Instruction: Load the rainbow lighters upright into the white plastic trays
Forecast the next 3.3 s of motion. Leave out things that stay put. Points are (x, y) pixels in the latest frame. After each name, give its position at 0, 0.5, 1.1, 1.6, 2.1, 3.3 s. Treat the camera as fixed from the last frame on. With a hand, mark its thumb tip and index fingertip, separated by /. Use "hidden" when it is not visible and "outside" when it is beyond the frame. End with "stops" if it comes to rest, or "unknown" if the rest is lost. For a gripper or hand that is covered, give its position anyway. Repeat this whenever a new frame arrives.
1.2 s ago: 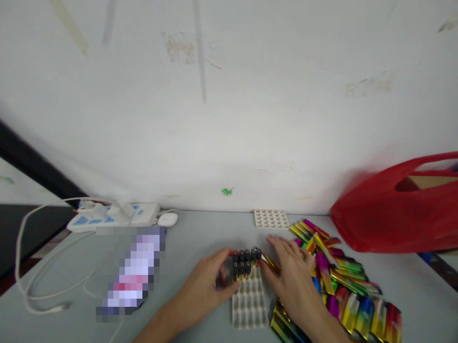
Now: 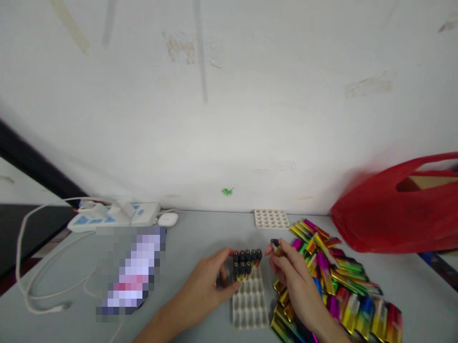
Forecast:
gold and red lighter: (277, 249) (280, 257) (274, 261) (273, 262) (275, 256) (256, 271)
right hand: (272, 251)/(269, 256) (277, 242)/(285, 276) (271, 246)/(277, 282) (271, 249)/(276, 283) (275, 246)/(269, 269) (255, 276)/(256, 269)

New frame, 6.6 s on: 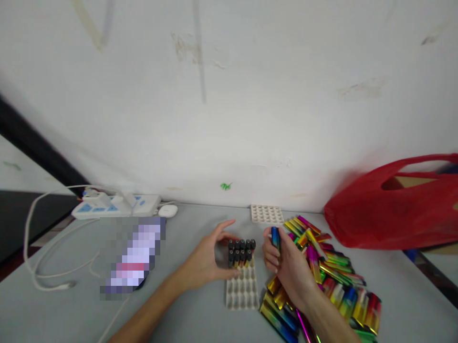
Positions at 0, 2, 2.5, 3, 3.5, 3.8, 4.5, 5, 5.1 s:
blue and gold lighter: (276, 239) (268, 253) (267, 252) (267, 251) (257, 255) (252, 247) (251, 250) stops
left hand: (241, 277)/(237, 223) (235, 281)/(242, 235) (235, 280)/(242, 238) (237, 280)/(243, 240) (239, 271)/(243, 240) (239, 271)/(242, 244) (239, 270)/(239, 248) stops
right hand: (277, 226)/(267, 239) (265, 237)/(270, 268) unknown

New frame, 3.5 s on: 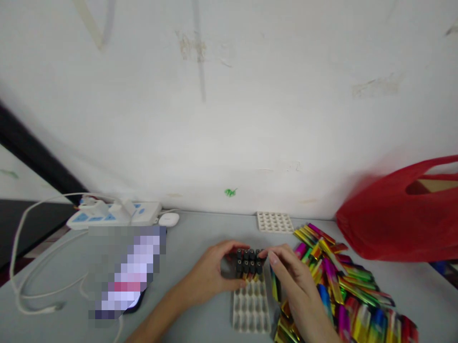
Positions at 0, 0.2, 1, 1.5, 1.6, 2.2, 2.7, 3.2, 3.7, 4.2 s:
blue and gold lighter: (273, 273) (266, 263) (266, 267) (264, 269) (265, 269) (270, 271) (264, 271) stops
left hand: (247, 288)/(250, 251) (248, 288)/(249, 256) (248, 286)/(246, 260) (248, 288)/(246, 262) (248, 288)/(245, 262) (247, 289)/(245, 260) (248, 289)/(246, 260) (248, 289)/(246, 260) (247, 290)/(245, 261) (252, 336)/(255, 253)
right hand: (269, 254)/(260, 258) (263, 261)/(256, 257) (266, 264)/(261, 264) (269, 266)/(264, 265) (271, 266)/(265, 266) (273, 265)/(265, 266) (277, 266)/(267, 263) (296, 251)/(297, 245) (292, 253)/(294, 244) (283, 257)/(286, 243)

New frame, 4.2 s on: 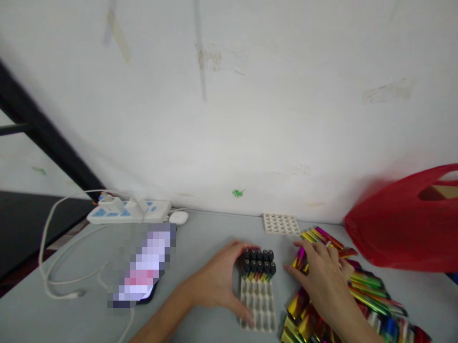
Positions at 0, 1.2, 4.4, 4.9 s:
white plastic tray holding lighters: (258, 301) (259, 286) stops
magenta and gold lighter: (299, 258) hidden hidden (291, 270)
left hand: (258, 333)/(261, 253) (261, 306)/(255, 245) (261, 308)/(255, 244) (260, 307)/(254, 241)
right hand: (289, 259)/(293, 245) (287, 265)/(271, 243) unknown

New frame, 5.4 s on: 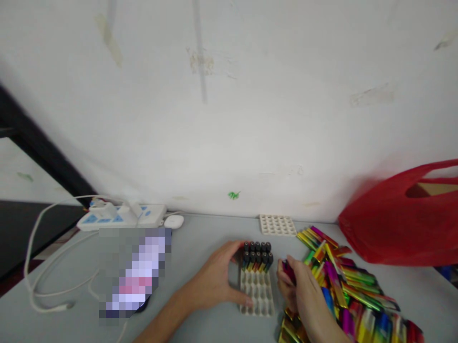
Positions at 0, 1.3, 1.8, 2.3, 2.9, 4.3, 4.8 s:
magenta and gold lighter: (288, 272) (256, 289) (254, 284) (246, 271) stops
green and gold lighter: hidden hidden hidden hidden hidden (278, 260) (285, 253)
right hand: (279, 267)/(281, 279) (251, 296)/(251, 283) (250, 290)/(251, 280) (260, 282)/(253, 268) (296, 253)/(298, 236) (284, 260)/(277, 260) (279, 250)/(279, 242)

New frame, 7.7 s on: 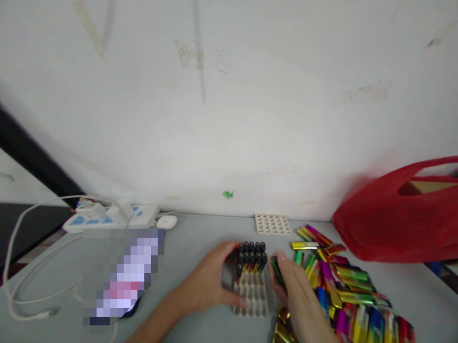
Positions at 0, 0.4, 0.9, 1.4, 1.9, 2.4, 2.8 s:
green and gold lighter: hidden (267, 271) (255, 284) (252, 275) (246, 271) stops
shiny gold lighter: (305, 246) (305, 246) (305, 246) (305, 246) (305, 246) (303, 245) (280, 251)

